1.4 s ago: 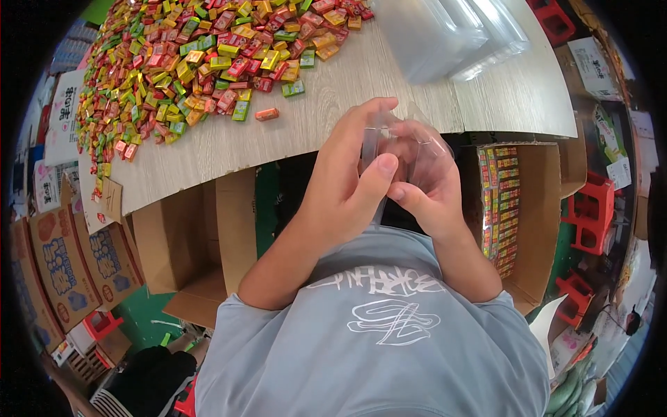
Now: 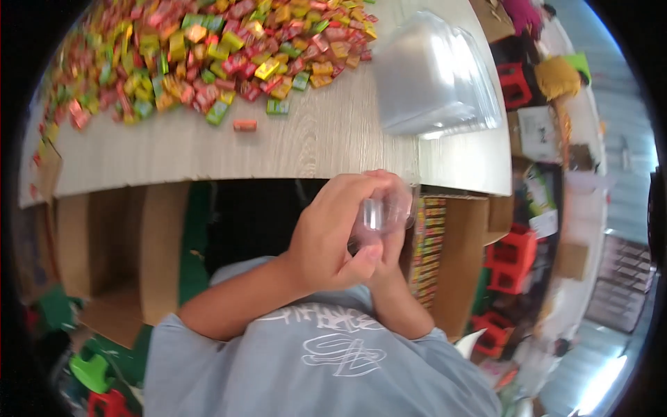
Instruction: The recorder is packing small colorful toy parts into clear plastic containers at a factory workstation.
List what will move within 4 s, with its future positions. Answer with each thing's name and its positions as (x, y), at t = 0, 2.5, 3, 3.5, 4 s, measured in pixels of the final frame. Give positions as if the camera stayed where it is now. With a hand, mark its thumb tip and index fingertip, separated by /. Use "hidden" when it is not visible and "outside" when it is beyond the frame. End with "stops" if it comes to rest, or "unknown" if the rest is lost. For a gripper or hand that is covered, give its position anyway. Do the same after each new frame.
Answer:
clear plastic tray: (384, 212) (364, 215) (373, 219) (380, 219) (355, 218)
left hand: (379, 242)/(377, 181) (353, 231)/(374, 198) (361, 237)/(381, 207) (367, 236)/(390, 203) (313, 259)/(346, 167)
right hand: (355, 227)/(377, 176) (462, 44)/(476, 36) (463, 30)/(462, 31) (599, 183)/(593, 133) (337, 283)/(359, 236)

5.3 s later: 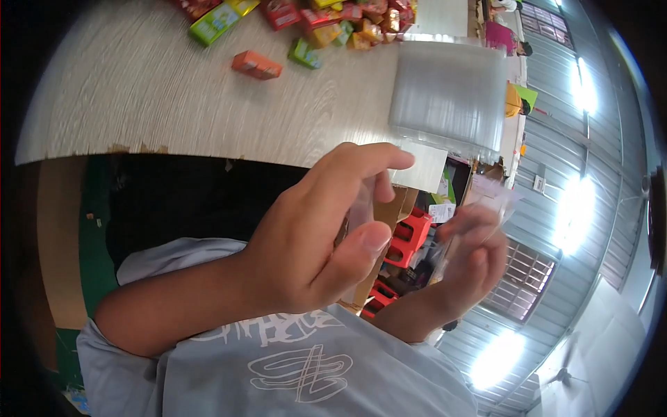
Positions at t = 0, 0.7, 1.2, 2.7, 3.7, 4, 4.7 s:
clear plastic tray: (427, 214) (438, 220) (513, 169) (473, 105) hidden hidden hidden
stack of clear plastic trays: (448, 94) (448, 94) (448, 94) (448, 94) (437, 78) (454, 107) (408, 100)
left hand: (391, 244)/(394, 156) (426, 229)/(437, 110) (570, 130)/(550, 72) (486, 61)/(485, 56) (471, 45)/(478, 20) (488, 92)/(507, 66) (460, 106)/(477, 65)
right hand: (485, 250)/(467, 232) (494, 115)/(490, 112) (505, 120)/(500, 116) (445, 145)/(478, 138) (472, 136)/(481, 113) (494, 140)/(500, 118) (477, 112)/(482, 86)

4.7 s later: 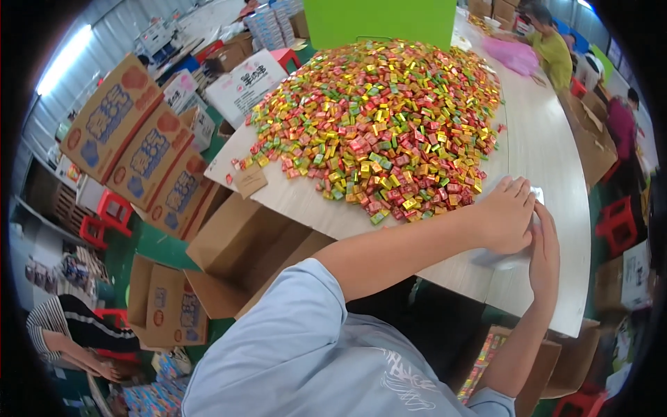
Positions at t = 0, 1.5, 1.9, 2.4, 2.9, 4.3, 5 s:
stack of clear plastic trays: (498, 245) (502, 229) (502, 234) (503, 241) (501, 260) (533, 230) (530, 236)
stack of clear plastic trays: hidden (534, 230) (540, 245) (583, 238) (551, 214) hidden hidden
left hand: (524, 231)/(529, 192) (517, 204)/(519, 183) (508, 203)/(510, 183) (510, 207)/(511, 186) (507, 207)/(506, 184) (510, 213)/(510, 190) (504, 212)/(503, 189)
right hand: (537, 227)/(535, 205) (508, 259)/(547, 243) (533, 266)/(561, 262) (580, 272)/(608, 271) (548, 256)/(592, 219) (543, 186)/(538, 140) (530, 193)/(527, 152)

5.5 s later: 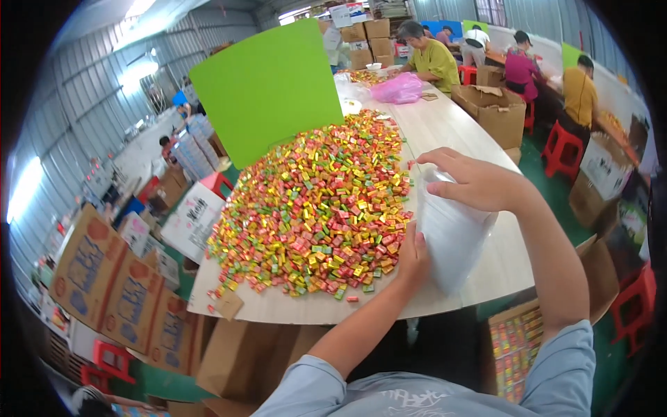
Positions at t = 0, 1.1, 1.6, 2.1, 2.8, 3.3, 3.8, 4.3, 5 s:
stack of clear plastic trays: (454, 231) (437, 245) (443, 244) (455, 270) (448, 300) (420, 303) (439, 279) (441, 287) (451, 277)
pile of small colorful toy parts: (318, 208) (318, 208) (318, 208) (318, 208) (329, 211) (336, 203) (341, 198) (337, 195) (343, 199)
left hand: (419, 232)/(422, 223) (418, 279)/(403, 257) (427, 296)/(410, 263) (415, 315)/(407, 284) (406, 326)/(406, 295) (394, 320)/(401, 301) (412, 312)/(413, 292) (406, 311)/(414, 294) (421, 293)/(424, 286)
right hand: (431, 188)/(421, 162) (459, 236)/(454, 219) (466, 232)/(461, 211) (423, 210)/(419, 198) (388, 259)/(376, 229) (382, 252)/(377, 223) (378, 274)/(364, 234) (364, 272)/(354, 234) (378, 231)/(374, 224)

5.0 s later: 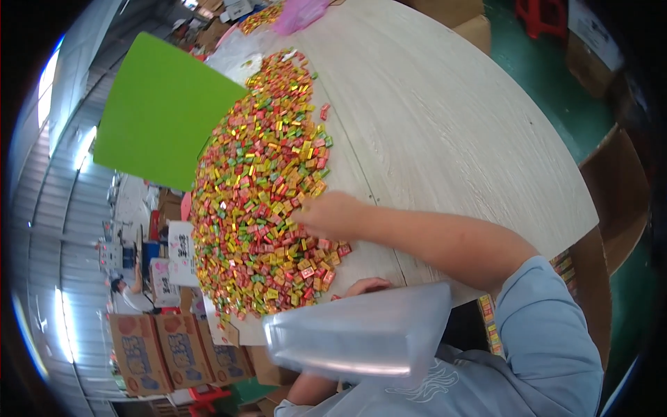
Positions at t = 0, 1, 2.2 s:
stack of clear plastic trays: (360, 334) (392, 299) (392, 299)
pile of small colorful toy parts: (263, 203) (239, 226) (259, 209)
left hand: (371, 302)/(381, 281) (208, 225)/(195, 226) (325, 165)/(313, 146)
right hand: (308, 229)/(303, 220) (330, 183)/(328, 165) (378, 161)/(373, 139)

